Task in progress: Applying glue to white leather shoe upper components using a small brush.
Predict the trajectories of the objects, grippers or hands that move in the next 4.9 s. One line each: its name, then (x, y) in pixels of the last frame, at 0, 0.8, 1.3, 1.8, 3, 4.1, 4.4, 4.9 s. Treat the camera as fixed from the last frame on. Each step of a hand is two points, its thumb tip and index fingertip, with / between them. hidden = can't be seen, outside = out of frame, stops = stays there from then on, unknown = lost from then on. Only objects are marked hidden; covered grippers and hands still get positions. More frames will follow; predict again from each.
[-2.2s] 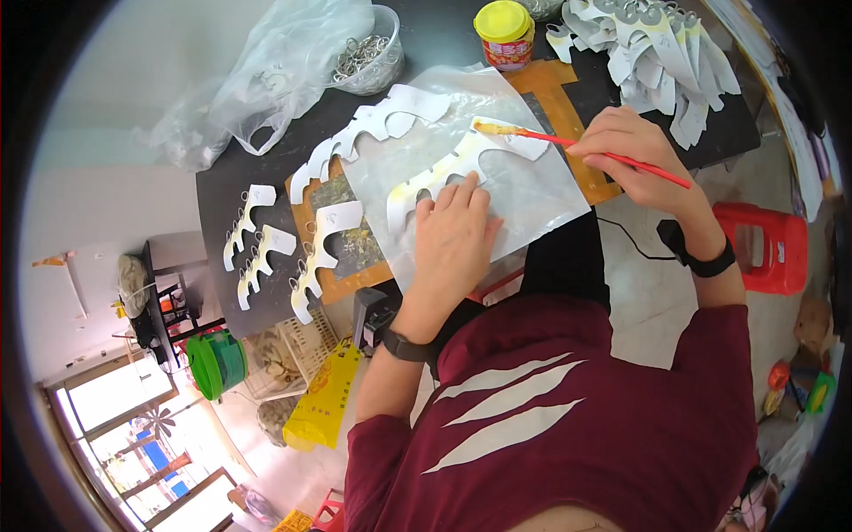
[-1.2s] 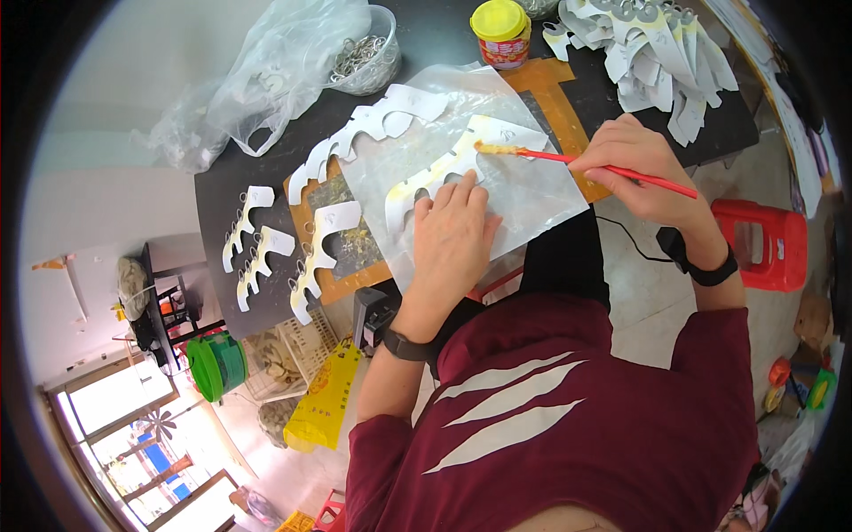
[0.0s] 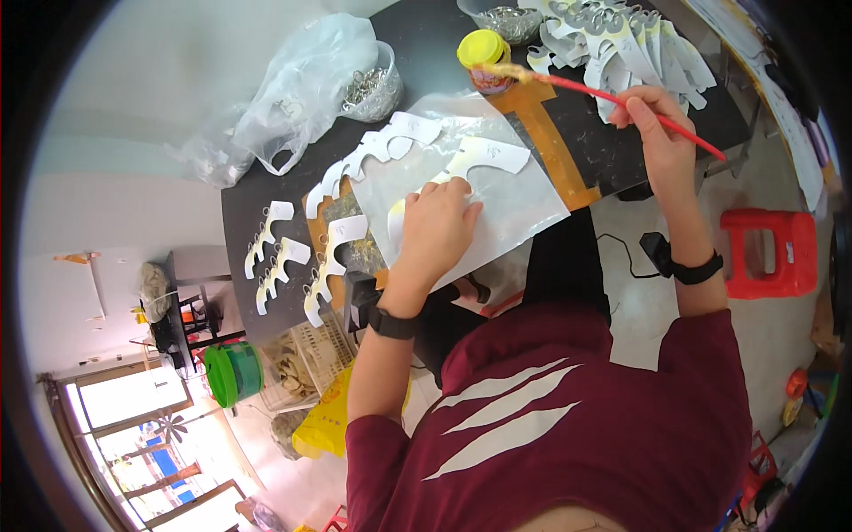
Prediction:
red-handled glue brush: (610, 97) (635, 1) (497, 5) outside (706, 32) (550, 135) (558, 136) (576, 140)
yellow jar lid: (481, 48) (475, 43) (461, 36) (460, 37) (480, 46) stops
left hand: (474, 214)/(465, 197) (484, 55)/(442, 31) (469, 48)/(433, 41) (466, 48)/(433, 44) (463, 69)/(449, 56) (539, 211)/(521, 189) stops
right hand: (630, 102)/(615, 96) outside (483, 9)/(495, 10) outside (701, 25)/(679, 8) (549, 140)/(546, 134) (556, 141)/(552, 135) (573, 142)/(569, 137)

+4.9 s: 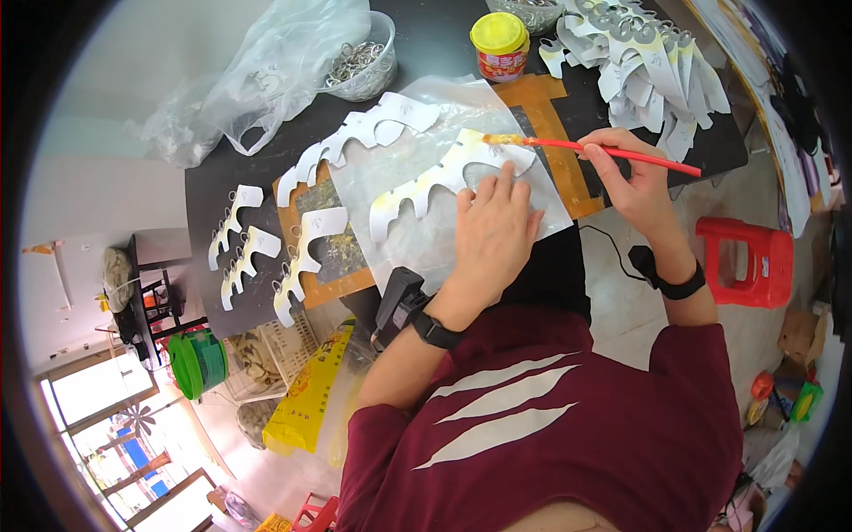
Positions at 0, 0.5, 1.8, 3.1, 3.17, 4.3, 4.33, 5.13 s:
red-handled glue brush: (592, 149) (572, 154) (547, 161) (547, 173) (537, 175) (535, 177) (531, 181) (545, 182)
left hand: (536, 216)/(522, 188) (535, 216)/(522, 189) (490, 236)/(477, 205) (448, 247)/(435, 217) stops
right hand: (590, 151)/(586, 144) (565, 154)/(562, 150) (538, 162)/(535, 155) (537, 171)/(533, 169) (531, 172)/(527, 170) (523, 177)/(522, 173) (518, 182)/(517, 177) (536, 182)/(534, 177)

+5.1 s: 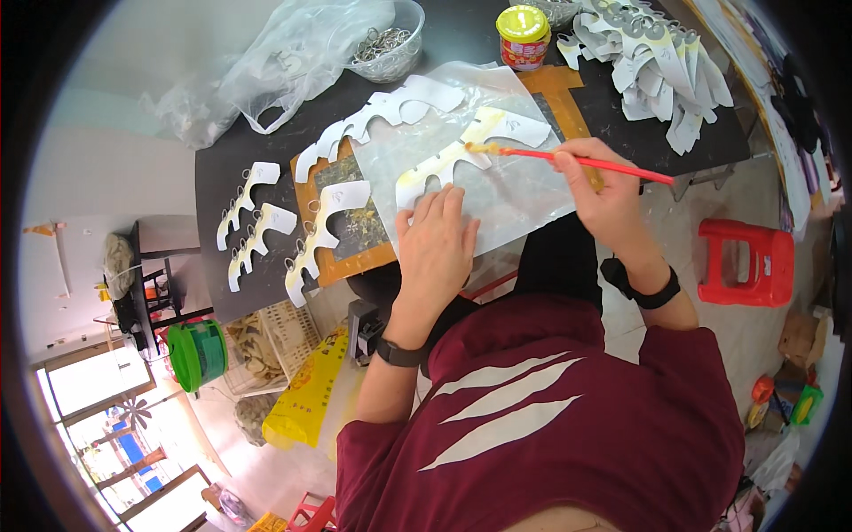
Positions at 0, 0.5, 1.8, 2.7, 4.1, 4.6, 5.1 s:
red-handled glue brush: (570, 158) (540, 170) (520, 176) (545, 156) (616, 143) (697, 74) (665, 53)
left hand: (473, 223)/(461, 190) (473, 223)/(461, 192) (440, 237)/(426, 205) (439, 236)/(425, 206) (438, 233)/(425, 202) (485, 97)/(459, 72) (512, 35)/(493, 12)
right hand: (561, 157)/(559, 154) (530, 171)/(529, 166) (507, 179)/(505, 171) (533, 157)/(532, 154) (619, 148)/(609, 137) (711, 85)/(704, 69) (662, 53)/(655, 44)

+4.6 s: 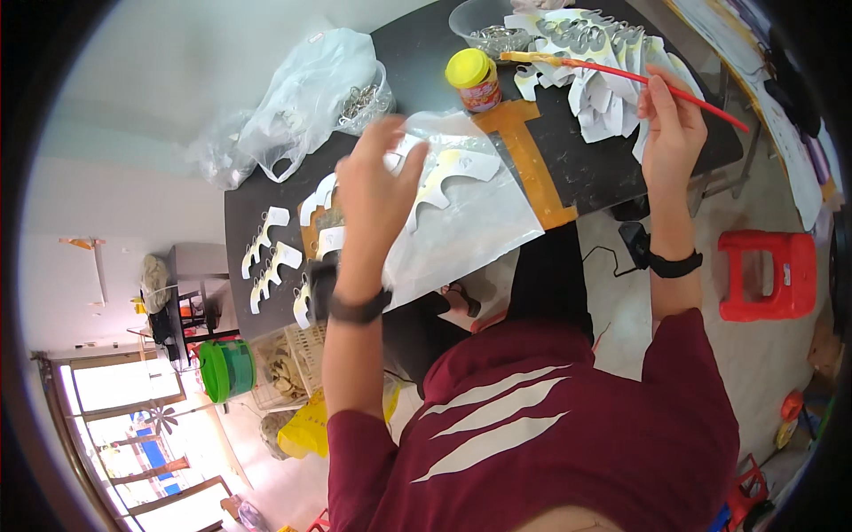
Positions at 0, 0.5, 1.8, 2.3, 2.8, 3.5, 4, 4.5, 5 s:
red-handled glue brush: (628, 76) (592, 64) (549, 92) stops
oval metal ring: hidden hidden hidden hidden hidden hidden (464, 227) (455, 215) (448, 154)
left hand: (428, 149)/(405, 129) (466, 79)/(447, 60) (470, 155)/(466, 117) (440, 256)/(435, 222) (449, 260)/(445, 228) (462, 260)/(468, 238) (450, 217)/(480, 220) (463, 236)/(466, 236) (460, 235)/(465, 217)
right hand: (655, 84)/(645, 68) (597, 64)/(590, 57) outside (514, 43)/(507, 35) (510, 23)/(506, 24) outside (472, 228)/(452, 213) (464, 225)/(450, 212) (442, 145)/(440, 142)

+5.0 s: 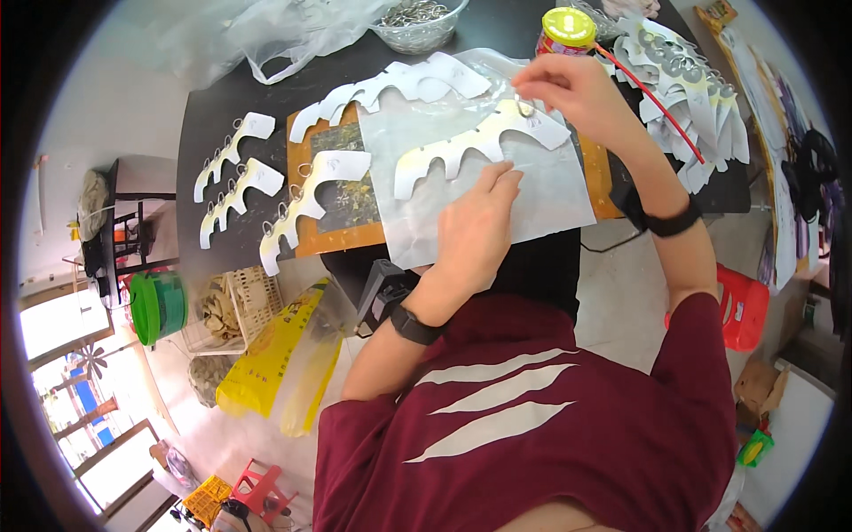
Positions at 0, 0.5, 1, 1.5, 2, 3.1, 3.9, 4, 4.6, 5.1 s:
oval metal ring: (524, 108) (494, 117) stops
oval metal ring: hidden hidden hidden hidden hidden (490, 198) (478, 128) stops
left hand: (505, 200)/(516, 181) (491, 201)/(504, 176) (491, 202)/(504, 178) (490, 201)/(504, 179) (459, 151)/(499, 141) (479, 188)/(466, 166) (518, 210)/(503, 177) (518, 210)/(503, 178) unknown
right hand: (522, 95)/(516, 91) (489, 104)/(487, 103) (494, 106)/(488, 104) (504, 116)/(489, 106) (509, 94)/(490, 81) (509, 202)/(501, 185) (474, 114)/(471, 112) (474, 115)/(473, 114) (484, 130)/(473, 121) (482, 133)/(471, 121)

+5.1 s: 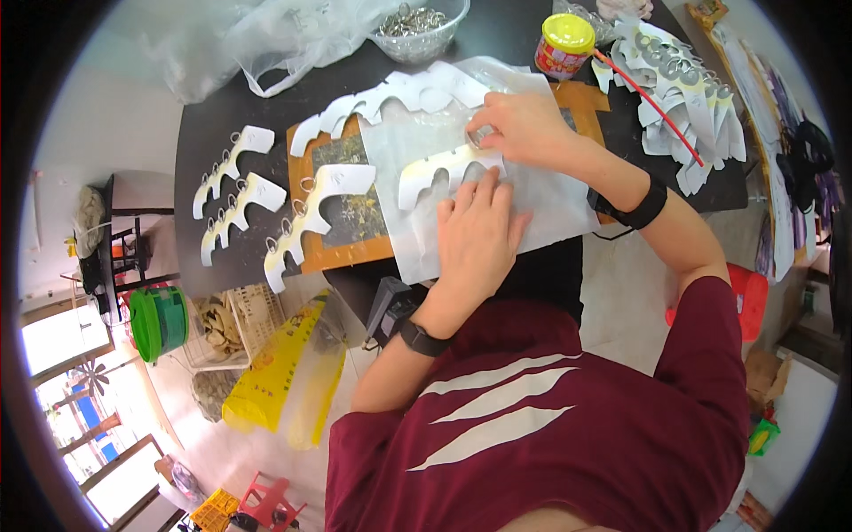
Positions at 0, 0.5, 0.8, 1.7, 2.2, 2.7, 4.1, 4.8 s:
oval metal ring: hidden hidden hidden (385, 149) (448, 134) (454, 146) (448, 154) hidden
oval metal ring: hidden hidden hidden hidden (458, 235) (480, 228) (448, 197) (430, 154)
left hand: (523, 219)/(508, 186) (526, 234)/(516, 197) (500, 240)/(489, 206) (379, 158)/(388, 131) (455, 229)/(452, 226) (474, 227)/(472, 219) (450, 205)/(449, 200) (447, 230)/(430, 202)
right hand: (484, 141)/(473, 129) (430, 18)/(422, 8) (426, 27)/(425, 17) (391, 143)/(405, 146) (452, 123)/(441, 121) (453, 134)/(452, 132) (466, 200)/(458, 192) (431, 144)/(429, 142)

